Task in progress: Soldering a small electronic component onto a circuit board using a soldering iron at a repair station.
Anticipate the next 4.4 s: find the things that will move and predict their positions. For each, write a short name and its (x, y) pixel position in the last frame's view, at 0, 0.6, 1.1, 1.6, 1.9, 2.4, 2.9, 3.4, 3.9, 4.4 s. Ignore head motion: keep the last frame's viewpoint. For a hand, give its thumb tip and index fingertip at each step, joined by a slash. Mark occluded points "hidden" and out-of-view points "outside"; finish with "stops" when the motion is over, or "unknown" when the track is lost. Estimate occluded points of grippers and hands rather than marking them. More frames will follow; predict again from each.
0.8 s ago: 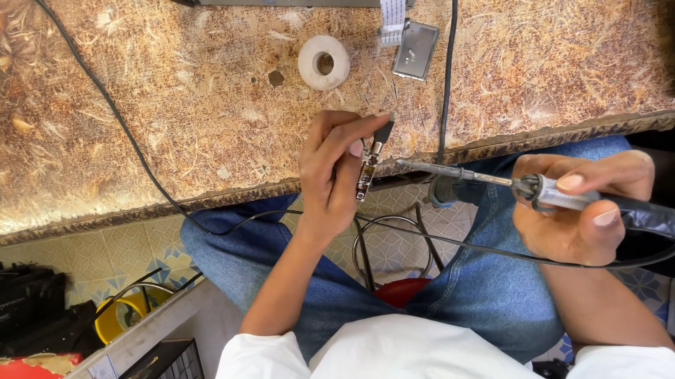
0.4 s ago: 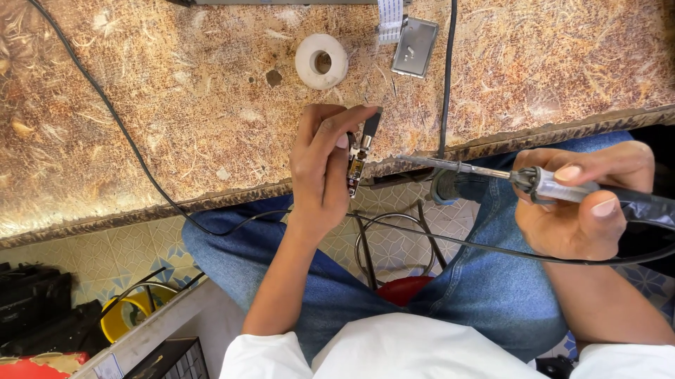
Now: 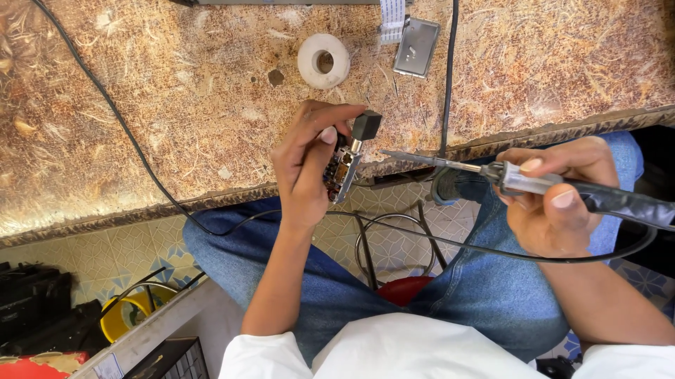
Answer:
small circuit module with metal casing and black connector: (348, 160) (339, 173) (338, 175) (337, 177) (309, 163) (291, 151) (289, 149) (289, 149) (290, 149) (277, 167)
soldering iron with black and grey handle: (517, 179) (490, 192) (481, 197) (489, 215) (530, 169) (471, 103) (454, 107) (451, 106) (451, 106) (512, 205)
left hand: (333, 129)/(355, 113) (333, 147)/(352, 131) (335, 148)/(354, 131) (334, 147)/(353, 133) (296, 138)/(298, 117) (275, 125)/(281, 103) (275, 126)/(278, 99) (275, 124)/(279, 100) (275, 124)/(276, 99) (273, 143)/(269, 123)
right hand: (561, 192)/(537, 170) (525, 215)/(501, 191) (514, 221)/(494, 196) (508, 235)/(497, 218) (560, 184)/(556, 166) (512, 129)/(484, 99) (483, 138)/(465, 102) (483, 137)/(461, 100) (482, 136)/(458, 98) (535, 226)/(530, 204)

